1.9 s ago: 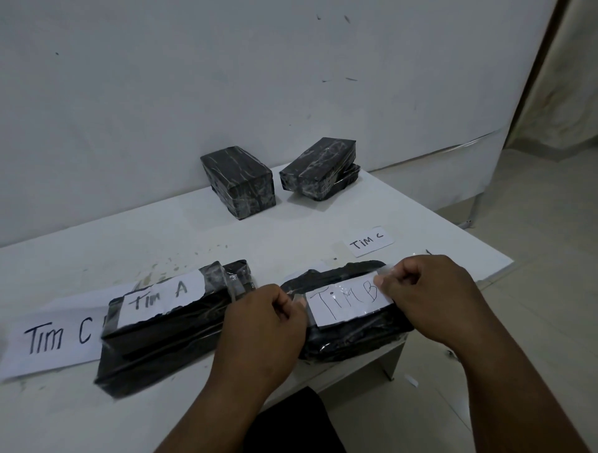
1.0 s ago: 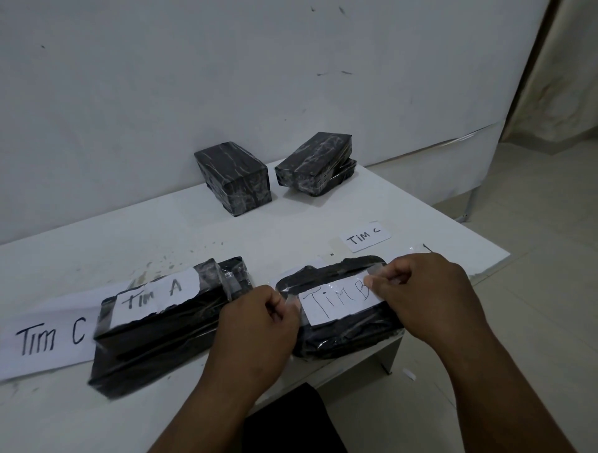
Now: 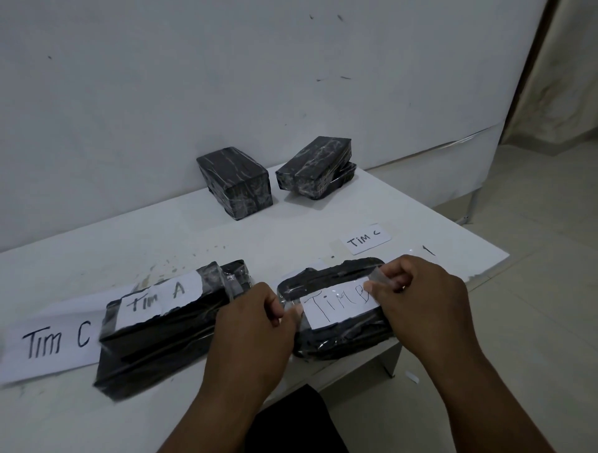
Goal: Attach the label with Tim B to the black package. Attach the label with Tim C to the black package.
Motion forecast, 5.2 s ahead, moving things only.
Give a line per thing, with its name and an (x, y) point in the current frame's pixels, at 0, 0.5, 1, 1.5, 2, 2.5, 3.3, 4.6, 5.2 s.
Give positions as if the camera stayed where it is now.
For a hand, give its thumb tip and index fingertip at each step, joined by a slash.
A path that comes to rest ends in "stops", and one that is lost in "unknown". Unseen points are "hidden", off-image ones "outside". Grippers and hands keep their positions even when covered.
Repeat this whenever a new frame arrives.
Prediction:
rounded black wrapped package: (338, 312) (338, 312) (338, 312) (338, 312) (345, 310) (297, 218) (298, 227) (352, 297) (346, 308)
thinly written Tim B label: (338, 302) (355, 297) (349, 299) (349, 299) (349, 299) (283, 209) (276, 221) (339, 287) (332, 288)
boldly written Tim B label: hidden hidden hidden hidden hidden (299, 283) (290, 292) (321, 218) (260, 196)
left hand: (296, 303)/(280, 320) (337, 316)/(345, 292) (344, 363)/(311, 311) (347, 395)/(325, 308) (348, 344)/(327, 254) (293, 256)/(256, 175) (289, 271)/(247, 183) (355, 349)/(299, 237) (200, 186)/(207, 187)
right hand: (367, 282)/(380, 279) (371, 278)/(371, 262) (347, 308)/(381, 257) (346, 307)/(374, 256) (359, 297)/(403, 248) (333, 267)/(330, 247) (299, 267)/(293, 261) (328, 199)/(332, 202) (264, 176)/(266, 177)

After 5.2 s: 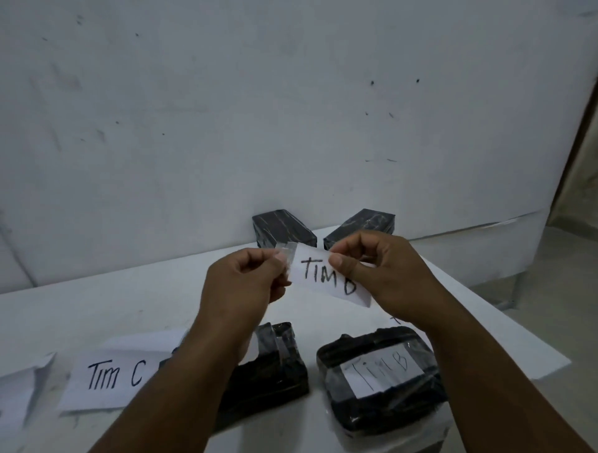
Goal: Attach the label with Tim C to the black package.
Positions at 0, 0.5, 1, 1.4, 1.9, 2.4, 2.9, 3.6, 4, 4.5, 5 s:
boldly written Tim B label: (329, 275) (312, 233) (312, 229) (313, 224) (321, 219) (330, 199) (389, 264) (383, 304) (386, 294) (393, 306) (393, 312)
large black wrapped box: (283, 230) (283, 230) (283, 237) (283, 236) (285, 238) (297, 220) (390, 339) (394, 351) stops
left hand: (278, 258)/(282, 260) (272, 220)/(262, 221) (315, 234)/(297, 233) (306, 238)/(279, 230) (316, 236)/(262, 236) (302, 233)/(287, 213) (336, 370)/(347, 279) (336, 264)/(332, 290) (331, 275)/(326, 296) (345, 290)/(333, 312) (348, 296)/(338, 312)
right hand: (332, 256)/(333, 257) (325, 224)/(326, 226) (323, 222)/(326, 223) (322, 219)/(325, 220) (331, 214)/(334, 217) (346, 190)/(352, 193) (402, 256)/(414, 248) (393, 281)/(400, 273) (410, 267)/(418, 263) (414, 279)/(433, 266) (411, 285)/(432, 272)

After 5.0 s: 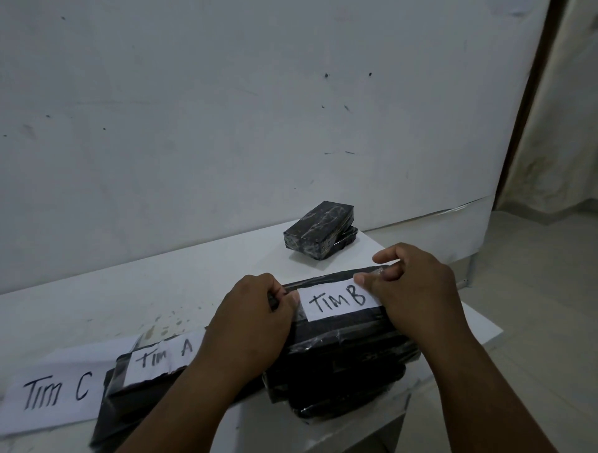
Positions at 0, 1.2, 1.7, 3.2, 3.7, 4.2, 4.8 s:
rounded black wrapped package: (346, 397) (346, 397) (346, 397) (346, 397) (346, 397) (330, 355) (386, 305)
thinly written Tim B label: (333, 355) (333, 355) (333, 355) (333, 355) (333, 355) (326, 358) (387, 300)
boldly written Tim B label: (338, 299) (338, 301) (337, 301) (337, 301) (270, 247) (257, 255) (271, 237)
large black wrapped box: (340, 336) (340, 336) (340, 336) (331, 326) (285, 276) (273, 282) (284, 264)
left hand: (296, 287)/(285, 304) (298, 292)/(281, 291) (331, 318)/(338, 280) (331, 357)/(299, 261) (274, 312)/(226, 228) (265, 313)/(213, 240) (287, 286)/(229, 224)
right hand: (356, 272)/(376, 258) (359, 276)/(387, 257) (357, 277)/(357, 268) (341, 304)/(378, 265) (321, 366)/(348, 310) (286, 412)/(340, 316) (350, 368)/(381, 273)

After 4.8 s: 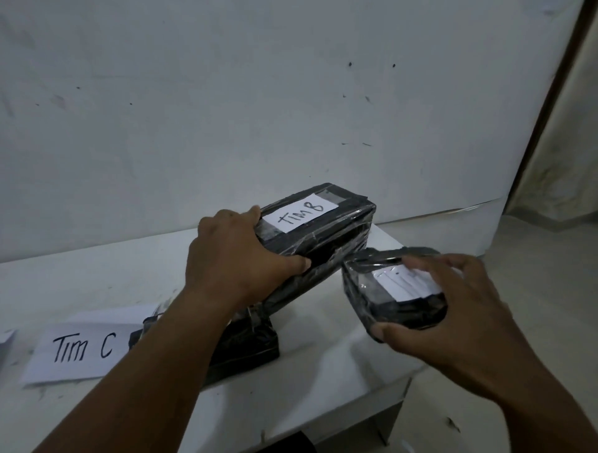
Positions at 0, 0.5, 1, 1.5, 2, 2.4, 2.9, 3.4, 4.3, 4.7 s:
rounded black wrapped package: (397, 292) (327, 183) (263, 209) (252, 227) (282, 223) (265, 226) stops
thinly written Tim B label: (406, 281) (331, 184) (267, 208) (255, 227) (275, 220) (269, 224) stops
boldly written Tim B label: (300, 213) (275, 219) hidden hidden hidden hidden hidden hidden hidden hidden
large black wrapped box: (308, 241) (277, 247) (267, 271) (251, 280) (256, 267) stops
thinly written Tim C label: (409, 315) (409, 315) (409, 315) (409, 315) (409, 315) (407, 313) (406, 310) (406, 312) (343, 202) (334, 195)
left hand: (312, 261)/(257, 201) (274, 259)/(252, 205) (262, 288)/(249, 221) (240, 292)/(223, 216) (288, 221)/(283, 173) (369, 295)/(380, 280) (405, 312)/(391, 302) (393, 300)/(394, 304) (325, 211)/(323, 211) (316, 205)/(315, 203)
right hand: (373, 336)/(402, 255) (296, 214)/(337, 169) (235, 228)/(278, 201) (220, 243)/(268, 218) (291, 215)/(302, 211) (385, 283)/(382, 285) (397, 306)/(399, 305) (401, 292)/(405, 294) (345, 214)/(354, 232) (326, 215)/(338, 228)

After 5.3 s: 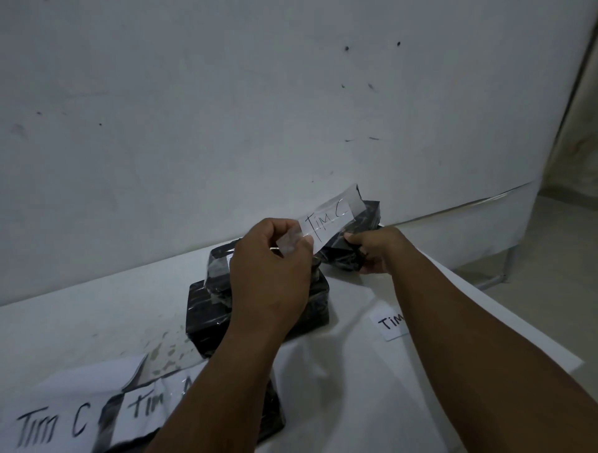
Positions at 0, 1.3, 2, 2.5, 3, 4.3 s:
medium black wrapped box: (349, 234) (384, 391) (370, 422) stops
thinly written Tim C label: (327, 219) (352, 348) (364, 368) (366, 365) (370, 369) (372, 371)
left hand: (305, 231)/(301, 229) (309, 354)/(308, 346) (321, 382)/(320, 372) (318, 371)/(328, 376) (330, 370)/(325, 365) (396, 430)/(366, 346)
right hand: (340, 237)/(355, 245) (352, 415)/(357, 406) (417, 360)/(400, 377) (404, 334)/(410, 338) (403, 336)/(413, 347) (387, 382)/(368, 335)

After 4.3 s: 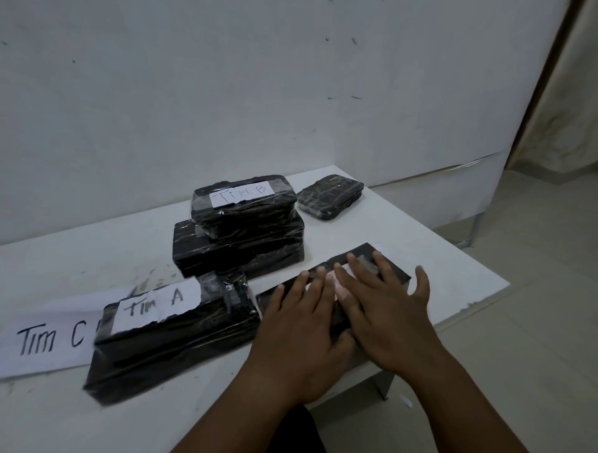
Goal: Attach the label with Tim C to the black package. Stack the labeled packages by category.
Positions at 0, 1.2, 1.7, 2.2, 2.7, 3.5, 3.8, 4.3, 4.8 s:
medium black wrapped box: (334, 301) (353, 315) (346, 325) stops
small flat black wrapped package: (330, 196) (330, 196) (330, 196) (330, 196) (330, 196) (330, 196) (340, 197) (354, 205) (376, 231)
thinly written Tim C label: (336, 282) (342, 300) stops
boldly written small Tim C label: hidden (366, 255) (362, 255) (359, 229) (353, 212) (387, 172) (382, 173) (390, 159) (390, 147)
left hand: (352, 322)/(333, 265) (344, 359)/(319, 271) (366, 334)/(323, 251) (353, 242)/(322, 230) (319, 220)/(321, 217) (350, 216)/(330, 186) (359, 212)/(333, 191) (366, 224)/(338, 200) (376, 285)/(352, 201)
right hand: (347, 286)/(335, 259) (361, 258)/(363, 242) (364, 239)/(369, 242) (366, 209)/(369, 218) (377, 206)/(380, 213) (401, 186)/(400, 188) (394, 190)/(394, 193) (409, 173)/(407, 177) (433, 153)/(422, 171)

